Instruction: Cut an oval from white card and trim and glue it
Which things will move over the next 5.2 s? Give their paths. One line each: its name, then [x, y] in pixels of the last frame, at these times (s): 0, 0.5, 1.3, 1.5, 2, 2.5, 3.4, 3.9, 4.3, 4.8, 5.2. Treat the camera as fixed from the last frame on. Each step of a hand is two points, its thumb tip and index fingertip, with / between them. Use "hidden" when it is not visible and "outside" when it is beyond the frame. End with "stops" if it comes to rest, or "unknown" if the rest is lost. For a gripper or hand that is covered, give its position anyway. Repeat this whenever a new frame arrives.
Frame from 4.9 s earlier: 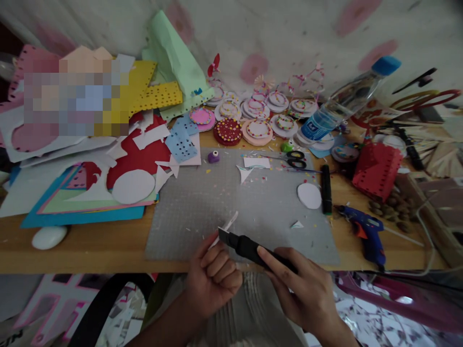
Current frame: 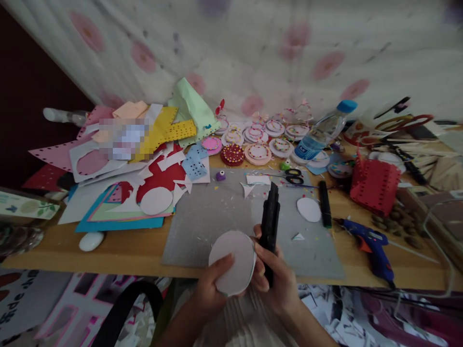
white oval card: [232, 262] [223, 246] [219, 254] [213, 272] [221, 254] [225, 254] [232, 254] [236, 264] [235, 255] [241, 248] [239, 254]
black utility knife: [270, 229] [265, 262] [261, 260] [282, 238] [263, 260] [281, 229] [265, 223] [265, 231] [281, 225] [269, 224] [262, 235]
right hand: [257, 242]/[253, 236] [268, 273]/[262, 255] [262, 267]/[263, 252] [276, 247]/[278, 240] [262, 272]/[261, 255] [279, 239]/[276, 241] [251, 238]/[252, 237] [254, 247]/[255, 245] [255, 238]/[263, 240] [248, 238]/[256, 236] [261, 246]/[257, 249]

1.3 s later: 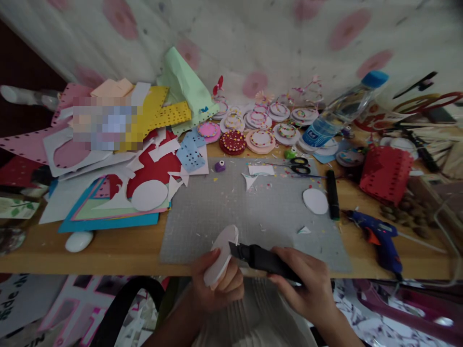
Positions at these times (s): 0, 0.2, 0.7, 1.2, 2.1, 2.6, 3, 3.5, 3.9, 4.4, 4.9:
white oval card: [221, 256] [215, 277] [223, 256] [227, 256] [236, 256] [241, 268] [239, 257] [245, 248] [242, 253] [230, 254] [226, 263]
black utility knife: [268, 261] [288, 235] [270, 261] [288, 225] [273, 221] [274, 231] [292, 223] [276, 221] [269, 234] [278, 272] [287, 244]
left hand: [220, 250]/[209, 291] [212, 260]/[206, 305] [220, 247]/[211, 285] unknown
right hand: [269, 269]/[270, 252] [283, 245]/[284, 236] [269, 275]/[267, 255] [287, 237]/[282, 238] [258, 240]/[257, 235] [261, 251]/[261, 245] [263, 239]/[270, 239] [253, 238]/[261, 234] [268, 247]/[262, 248] [286, 289]/[281, 265] [294, 258]/[291, 242]

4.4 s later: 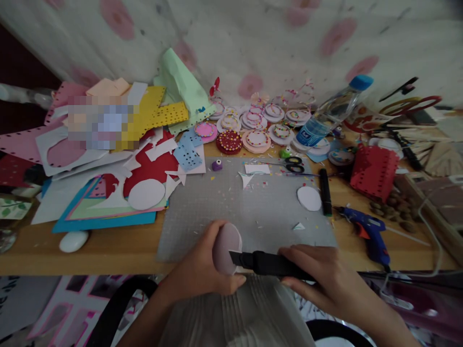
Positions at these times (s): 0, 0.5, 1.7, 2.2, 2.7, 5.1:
white oval card: [227, 250] [224, 258] [225, 264] [222, 261] hidden [216, 228]
black utility knife: [273, 265] [282, 239] [274, 272] [274, 251] [282, 228] [278, 221]
left hand: [239, 279]/[228, 225] [230, 282]/[227, 229] [230, 298]/[233, 233] [225, 304]/[233, 235] unknown
right hand: [281, 280]/[276, 258] [289, 251]/[286, 237] [283, 291]/[277, 264] [282, 256]/[278, 244] [282, 234]/[275, 241] [278, 229]/[279, 222]

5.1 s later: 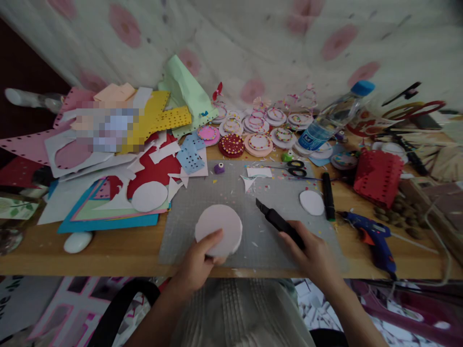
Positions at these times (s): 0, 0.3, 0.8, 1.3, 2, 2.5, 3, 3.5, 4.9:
white oval card: [218, 231] [217, 207] [218, 212] [222, 208] [222, 207] [222, 210] [221, 209] [223, 213] [224, 217]
black utility knife: [281, 225] [271, 210] [278, 217] [270, 203] [257, 209] [258, 211] [258, 213] [262, 204] [261, 207]
left hand: [223, 230]/[221, 246] [226, 206]/[235, 224] [216, 250]/[208, 267] [228, 222]/[222, 189] [224, 225]/[226, 185] [231, 234]/[228, 189] [227, 229]/[221, 185] [226, 235]/[223, 190] [225, 240]/[227, 194]
right hand: [281, 233]/[282, 226] [269, 214]/[274, 210] [293, 260]/[282, 255] [270, 214]/[272, 203] [256, 216]/[252, 200] [258, 219]/[253, 202] [257, 219]/[253, 203] [260, 210]/[258, 196] [259, 214]/[255, 200]

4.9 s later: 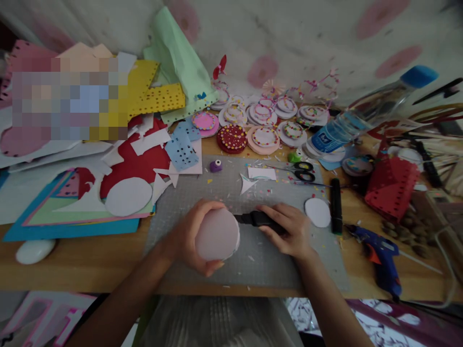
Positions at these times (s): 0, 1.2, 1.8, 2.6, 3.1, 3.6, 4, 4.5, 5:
white oval card: [218, 235] [219, 216] [217, 216] [216, 220] [221, 222] [220, 223] [218, 222] [219, 195] [219, 200]
black utility knife: [262, 220] [257, 227] [258, 220] [264, 213] [257, 227] [254, 228] [272, 203] [257, 188] [252, 196]
left hand: [217, 259]/[224, 205] [225, 236]/[221, 189] [220, 236]/[220, 193] [219, 243]/[221, 198] [228, 248]/[229, 196] [222, 248]/[228, 199] [225, 249]/[221, 197] [222, 211]/[219, 168] [221, 214]/[222, 173]
right hand: [259, 227]/[256, 209] [256, 231]/[251, 212] [254, 227]/[254, 208] [263, 217]/[263, 200] [255, 234]/[250, 212] [251, 236]/[248, 214] [266, 212]/[270, 198] [234, 196]/[237, 182] [229, 202]/[231, 201]

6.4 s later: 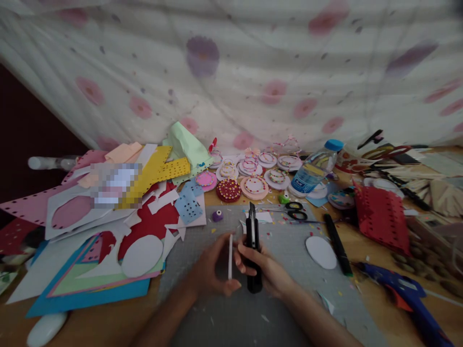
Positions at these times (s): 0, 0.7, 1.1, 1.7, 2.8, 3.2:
white oval card: [230, 256] [215, 240] stops
left hand: [240, 288]/[237, 233] [223, 255]/[215, 221] [217, 257]/[211, 218] [215, 256]/[210, 220] [215, 259]/[211, 222] [213, 259]/[211, 222]
right hand: [240, 245]/[239, 248] [250, 254]/[246, 240] [247, 259]/[243, 244] [248, 257]/[245, 243] [252, 256]/[247, 240] [252, 250]/[249, 235]

